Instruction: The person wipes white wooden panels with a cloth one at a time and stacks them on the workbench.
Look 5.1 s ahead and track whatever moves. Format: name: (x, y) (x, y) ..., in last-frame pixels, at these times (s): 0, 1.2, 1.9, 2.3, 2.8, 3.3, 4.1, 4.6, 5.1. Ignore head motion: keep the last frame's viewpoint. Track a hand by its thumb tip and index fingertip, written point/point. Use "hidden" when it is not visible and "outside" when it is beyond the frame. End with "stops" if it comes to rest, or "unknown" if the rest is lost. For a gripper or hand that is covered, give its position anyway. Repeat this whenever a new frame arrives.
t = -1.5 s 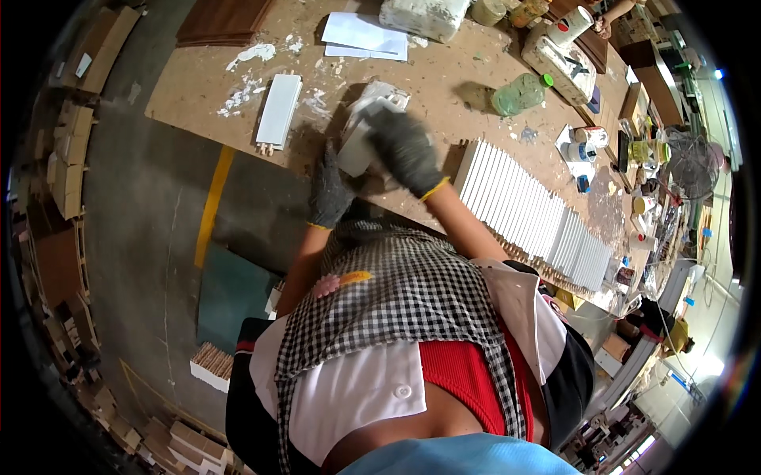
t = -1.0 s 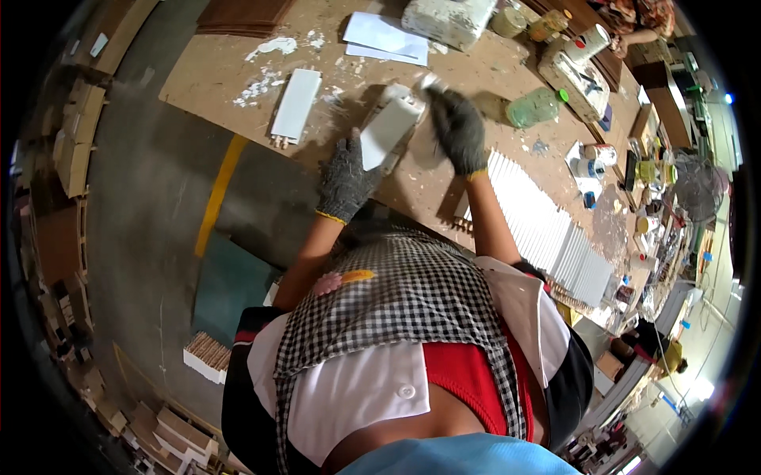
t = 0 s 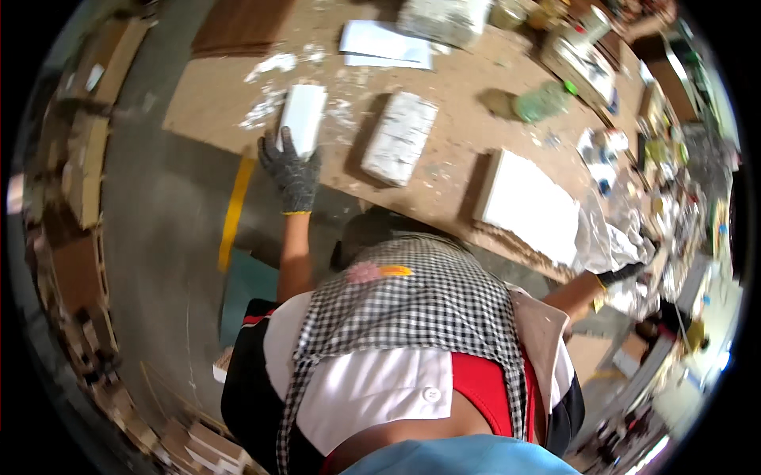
white cloth: (604, 237) (379, 141) (360, 179) (366, 164) (428, 158) (379, 139) (550, 195) (550, 215) (528, 181)
white wooden panel: hidden (394, 132) (385, 132) (380, 145) (386, 138) (385, 130) (292, 121) stops
white wooden panel: hidden hidden hidden hidden hidden hidden hidden (470, 175) (455, 170)
left hand: (319, 147)/(289, 128) (371, 166)/(372, 147) (330, 151)/(359, 149) (366, 173)/(366, 156) (386, 185)/(377, 156) (385, 177)/(348, 145) (358, 146)/(323, 126) (462, 199)/(454, 184) (437, 181)/(435, 172)
right hand: (636, 233)/(632, 221) (381, 171)/(371, 153) (371, 193)/(354, 180) (368, 163)/(355, 143) (439, 125)/(437, 111) (397, 138)/(390, 122) (576, 193)/(572, 182) (567, 208)/(564, 198) (548, 175)/(546, 160)

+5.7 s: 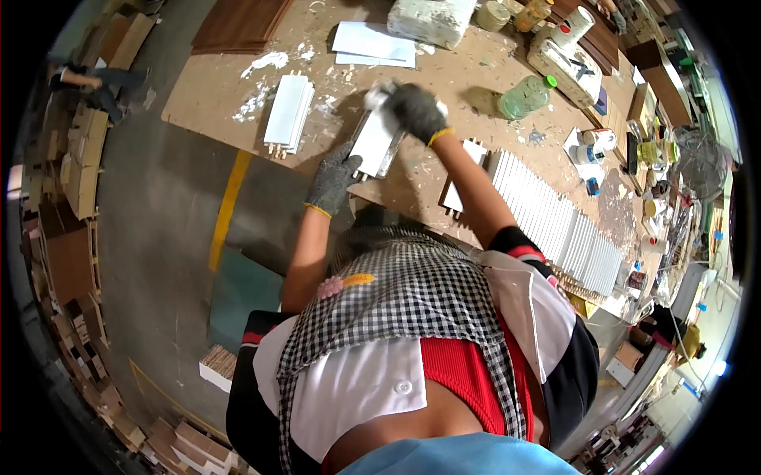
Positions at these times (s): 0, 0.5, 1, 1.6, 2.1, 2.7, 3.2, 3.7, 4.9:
white cloth: (383, 100) (373, 173) (404, 113) (392, 139) (399, 128) (529, 167) (546, 209) (533, 201) (439, 111)
white wooden panel: (376, 139) (375, 132) (374, 134) (378, 135) (377, 135) (285, 109) stops
white wooden panel: (464, 173) (464, 173) (464, 173) (464, 173) (464, 173) (464, 173) (454, 169) (448, 162) (377, 133)
left hand: (360, 155)/(362, 149) (328, 147)/(358, 154) (350, 167)/(349, 148) (380, 168)/(347, 134) (379, 166)/(348, 133) (304, 136)/(264, 121) (444, 210)/(458, 181) (433, 201)/(442, 172) (360, 162)/(336, 144)
right hand: (388, 116)/(380, 101) (374, 203)/(356, 187) (399, 100)/(398, 94) (395, 153)/(384, 124) (406, 136)/(398, 110) (551, 158)/(540, 148) (571, 207)/(560, 194) (558, 195)/(546, 183) (444, 90)/(444, 92)

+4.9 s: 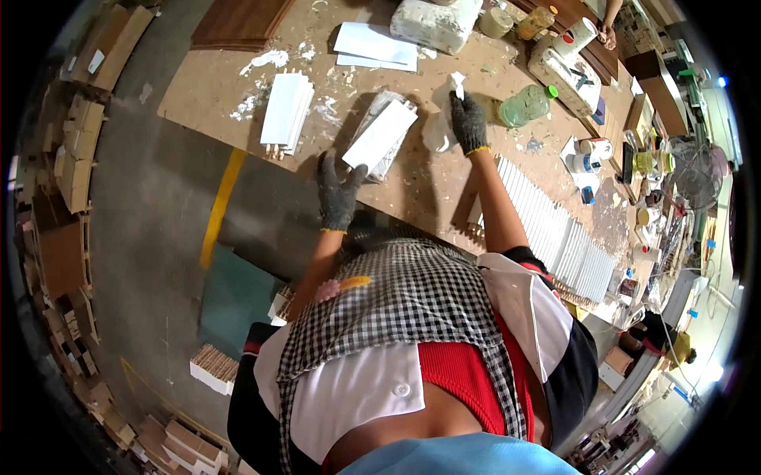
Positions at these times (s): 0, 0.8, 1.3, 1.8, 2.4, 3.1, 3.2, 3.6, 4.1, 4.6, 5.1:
white cloth: (445, 119) (433, 124) (450, 98) (395, 140) (398, 191) (558, 233) (554, 232) (532, 243) (380, 163) (494, 141) (567, 252)
white wooden panel: (380, 137) (373, 133) (378, 135) (373, 141) (355, 135) (283, 108) (283, 108) (283, 108) (283, 108) hidden hidden
white wooden panel: hidden hidden hidden hidden hidden (489, 190) (489, 190) (466, 180) (397, 157) (275, 107) (302, 116)
left hand: (364, 167)/(338, 146) (357, 167)/(345, 157) (354, 172)/(356, 149) (373, 176)/(334, 142) (350, 171)/(323, 148) (454, 198)/(445, 164) (463, 205)/(456, 171) (450, 193)/(443, 181) (385, 183)/(385, 169) (276, 146)/(267, 122) (376, 145)/(368, 121)
right hand: (451, 98)/(451, 99) (439, 119)/(442, 106) (464, 79)/(461, 81) (400, 134)/(396, 116) (409, 185)/(398, 170) (569, 233)/(583, 225) (564, 235)/(580, 226) (540, 250)/(557, 234) (401, 187)/(403, 154) (534, 132)/(524, 126) (613, 275)/(617, 257)

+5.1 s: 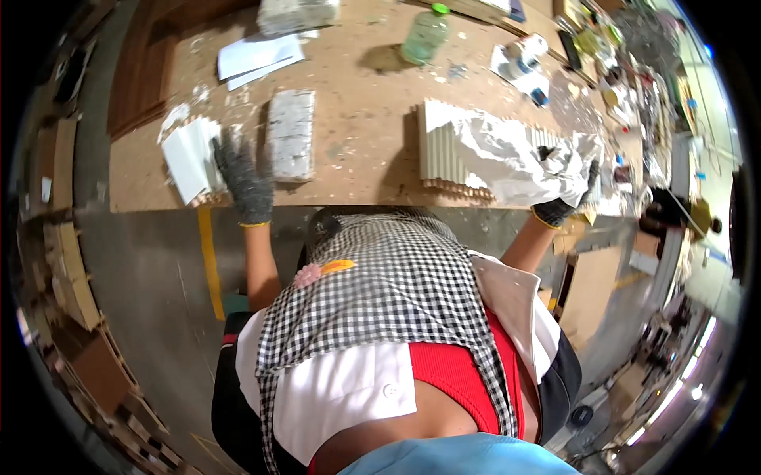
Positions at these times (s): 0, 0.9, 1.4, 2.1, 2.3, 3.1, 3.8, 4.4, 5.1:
white cloth: (529, 164) (477, 119) (338, 97) (351, 106) stops
white wooden panel: (185, 164) (165, 165) (184, 154) (288, 133) stops
small blue container: (539, 97) (539, 97) (539, 97) (531, 97) (536, 83) (297, 96) (304, 94) (296, 99) (398, 73)
left hand: (270, 150)/(250, 134) (220, 149)/(179, 162) (205, 181)/(173, 170) (282, 175)/(254, 148) (276, 175)/(253, 146) (277, 173)/(267, 135) (278, 174)/(264, 137) (283, 175)/(266, 139) (289, 173)/(262, 152)
right hand: (591, 170)/(588, 147) (540, 91)/(516, 70) (363, 109)/(368, 91) (527, 93)/(533, 89) (526, 88)/(529, 78) (317, 91)/(300, 88) (321, 90)/(308, 86) (315, 97)/(296, 92) (405, 77)/(400, 66)

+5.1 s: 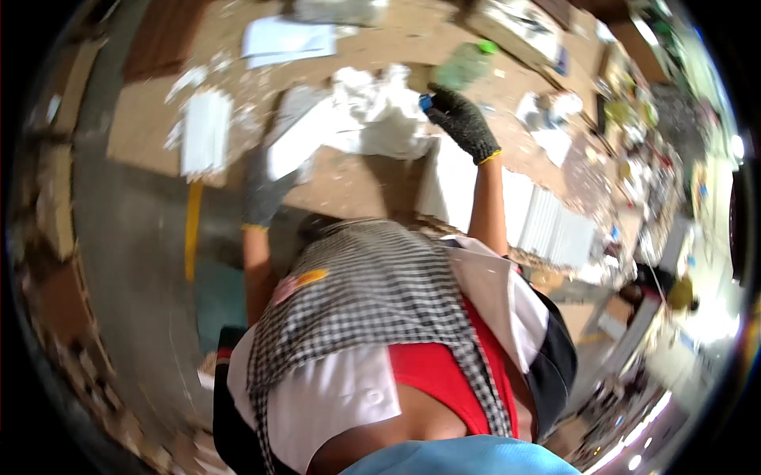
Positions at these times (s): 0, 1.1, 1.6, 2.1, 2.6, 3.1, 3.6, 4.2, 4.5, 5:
white cloth: (378, 113) (307, 120) (399, 107) (451, 49) (524, 97) (491, 106) (419, 78) (290, 116) (291, 122) (296, 112)
white wooden panel: (300, 138) (271, 140) (285, 133) (287, 132) (285, 130) (280, 128) (276, 137) (266, 145) (269, 145) (272, 140)
small blue container: (426, 103) (538, 151) stops
green plastic bottle: (464, 67) (464, 67) (464, 67) (449, 63) (540, 86) (482, 70) (408, 97) (386, 95) stops
left hand: (294, 171)/(272, 143) (293, 167)/(255, 141) (292, 169)/(257, 142) (296, 168)/(262, 140) (294, 163)/(259, 140) (297, 157)/(260, 133) (297, 158)/(260, 135) (290, 159)/(261, 135) (285, 157)/(261, 140) (306, 158)/(261, 135)
right hand: (431, 107)/(429, 93) (316, 129)/(319, 111) (440, 79)/(445, 81) (465, 38)/(480, 31) (487, 96)/(500, 93) (468, 92)/(488, 64) (444, 85)/(451, 58) (296, 158)/(287, 140) (292, 178)/(277, 156) (304, 156)/(294, 139)

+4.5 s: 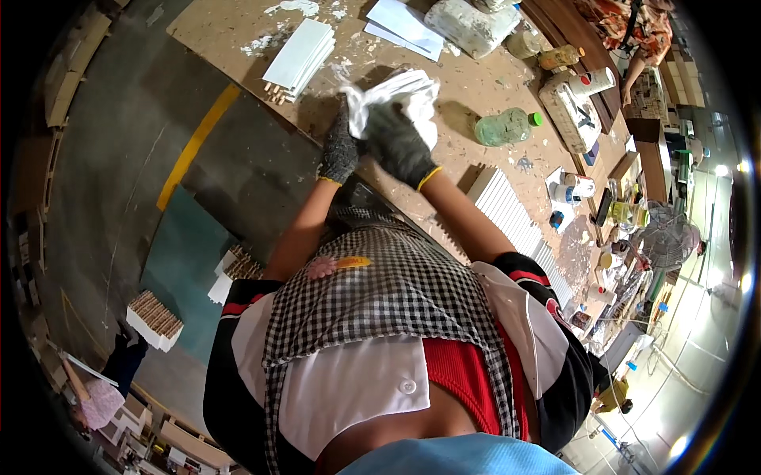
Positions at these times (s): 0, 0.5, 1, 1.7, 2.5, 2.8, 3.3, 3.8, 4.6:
white cloth: (398, 100) (405, 95) (463, 146) (391, 91) (510, 220) (535, 283) (512, 292) (520, 262) (410, 80)
white wooden panel: (380, 107) (388, 104) (387, 102) (371, 110) (304, 45) (311, 44) stops
white wooden panel: hidden hidden hidden hidden hidden hidden (452, 178) (436, 174) (365, 113)
left hand: (370, 127)/(346, 100) (385, 138)/(354, 95) (339, 107)/(360, 112) (338, 115)/(357, 115) (294, 77)/(285, 58) (335, 86)/(319, 57) (448, 192)/(440, 167) (429, 183)/(431, 174) (348, 151)/(346, 148)
right hand: (368, 148)/(364, 122) (387, 136)/(386, 116) (500, 142)/(498, 129) (364, 144)/(362, 118) (526, 220)/(525, 211) (524, 244)/(524, 235) (519, 253)/(519, 245) (521, 245)/(521, 236) (387, 88)/(388, 76)

